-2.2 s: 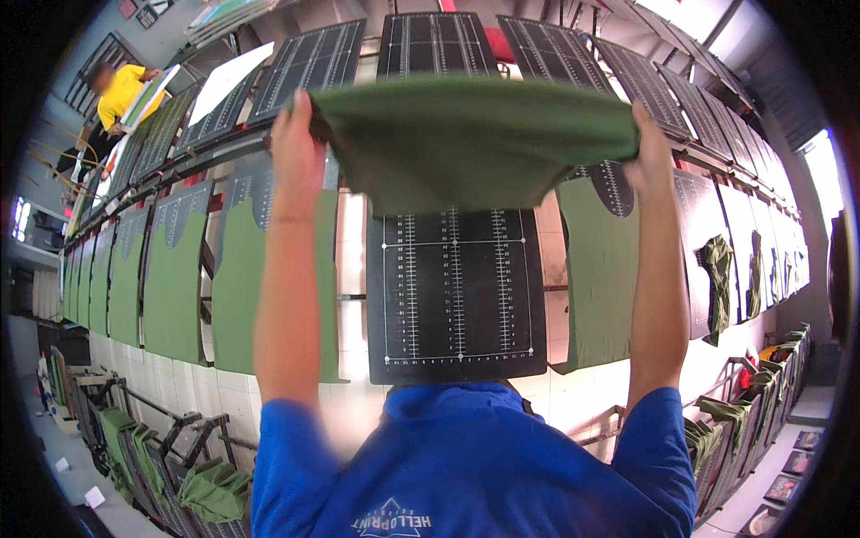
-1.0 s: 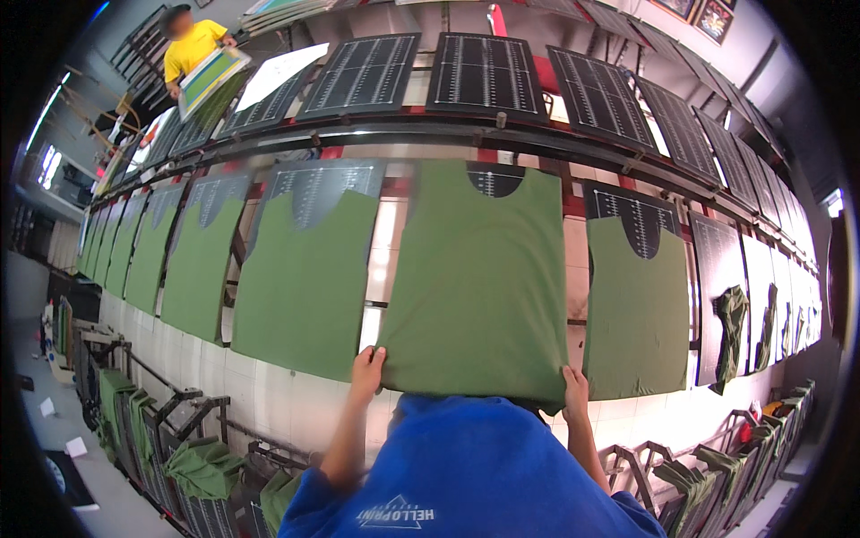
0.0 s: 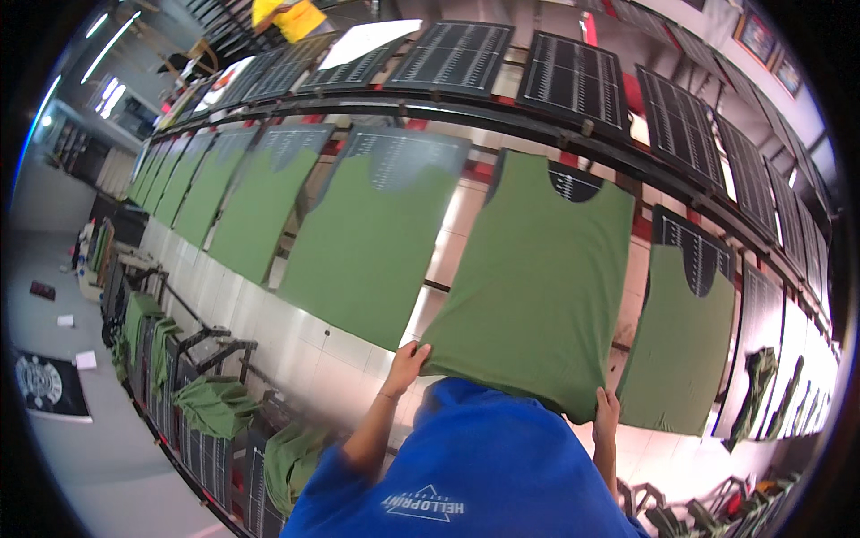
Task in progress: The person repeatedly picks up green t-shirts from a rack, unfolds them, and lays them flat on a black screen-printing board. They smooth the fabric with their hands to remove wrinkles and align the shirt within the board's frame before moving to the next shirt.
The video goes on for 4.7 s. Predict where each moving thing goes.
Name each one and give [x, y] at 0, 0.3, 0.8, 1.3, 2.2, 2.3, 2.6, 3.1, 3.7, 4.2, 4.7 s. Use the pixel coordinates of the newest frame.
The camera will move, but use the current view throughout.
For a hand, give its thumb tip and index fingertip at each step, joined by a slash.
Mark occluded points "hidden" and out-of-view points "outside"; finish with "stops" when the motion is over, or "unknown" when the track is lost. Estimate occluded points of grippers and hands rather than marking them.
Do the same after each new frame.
green t-shirt: [535, 285] [543, 280] [541, 271] [543, 268] [536, 289] [534, 289] [533, 289] [537, 287] [534, 287] [534, 284] [521, 327]
left hand: [428, 345]/[427, 354] [426, 322]/[433, 315] [445, 299]/[444, 298] [438, 280]/[444, 283] [415, 367]/[412, 374] [410, 372]/[408, 378] [421, 374]/[421, 374] [427, 357]/[427, 366] [429, 353]/[429, 359] [416, 355]/[412, 358] [394, 414]/[390, 417]
right hand: [600, 391]/[596, 392] [614, 377]/[613, 364] [607, 345]/[609, 340] [618, 321]/[623, 318] [580, 414]/[578, 422] [582, 423]/[583, 430] [587, 427]/[596, 413] [595, 415]/[594, 418] [592, 409]/[590, 414] [594, 407]/[591, 410] [553, 464]/[553, 470]

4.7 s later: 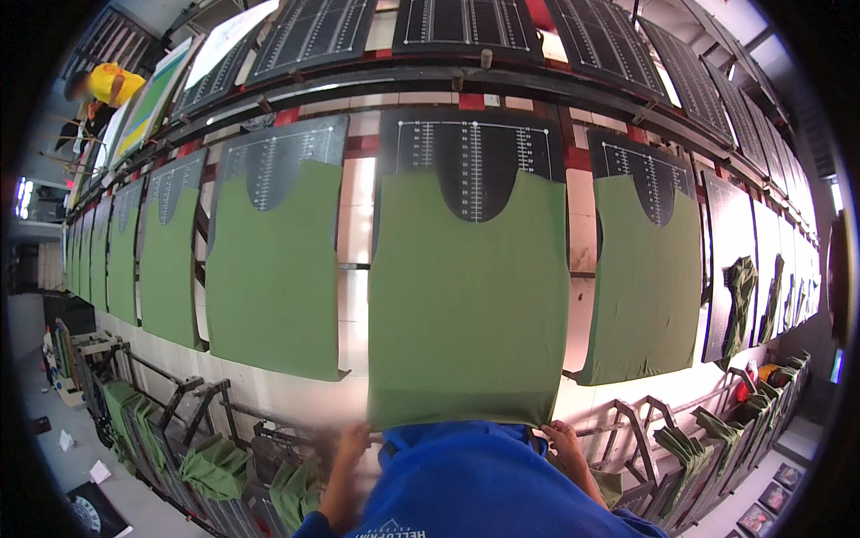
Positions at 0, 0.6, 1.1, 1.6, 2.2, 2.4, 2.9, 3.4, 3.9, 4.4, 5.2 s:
green t-shirt: [468, 299] [471, 284] [471, 284] [471, 273] [473, 277] [469, 279] [471, 281] [470, 280] [470, 279] stops
left hand: [369, 424]/[366, 428] [411, 233]/[410, 221] [419, 180]/[417, 174] [415, 163]/[405, 161] [411, 158]/[403, 150] [378, 219]/[360, 207] [369, 264]/[362, 269] [370, 340]/[372, 340] [365, 376]/[365, 384] [368, 391]/[371, 393] [360, 244]/[355, 239]
right hand: [543, 428]/[545, 434] [553, 236]/[558, 213] [541, 188]/[543, 181] [539, 167]/[542, 165] [536, 163]/[546, 152] [562, 225]/[585, 209] [566, 274]/[572, 274] [563, 342]/[562, 337] [564, 387]/[569, 395] [473, 271]/[480, 227] [415, 396]/[382, 374]

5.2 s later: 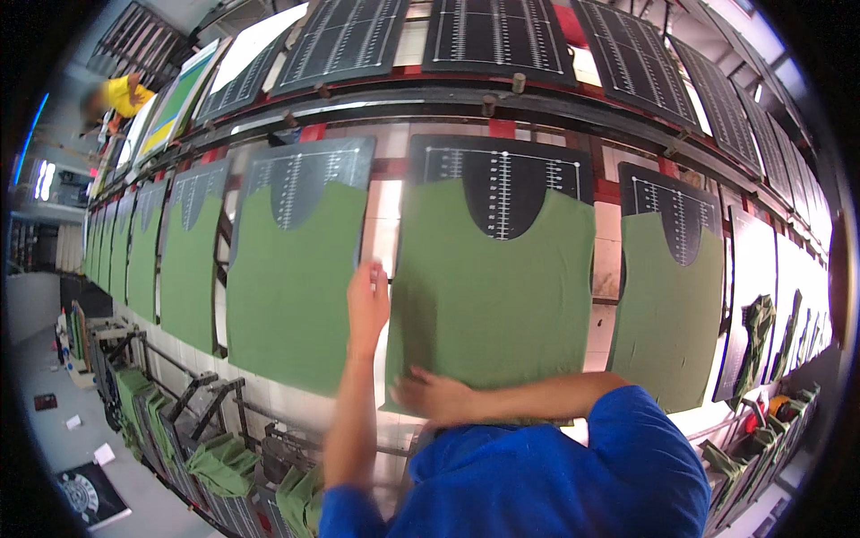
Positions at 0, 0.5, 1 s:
left hand: [383, 272]/[378, 265] [407, 200]/[401, 195] [402, 189]/[398, 179]
right hand: [427, 420]/[396, 397] [535, 253]/[541, 207] [493, 414]/[489, 377]

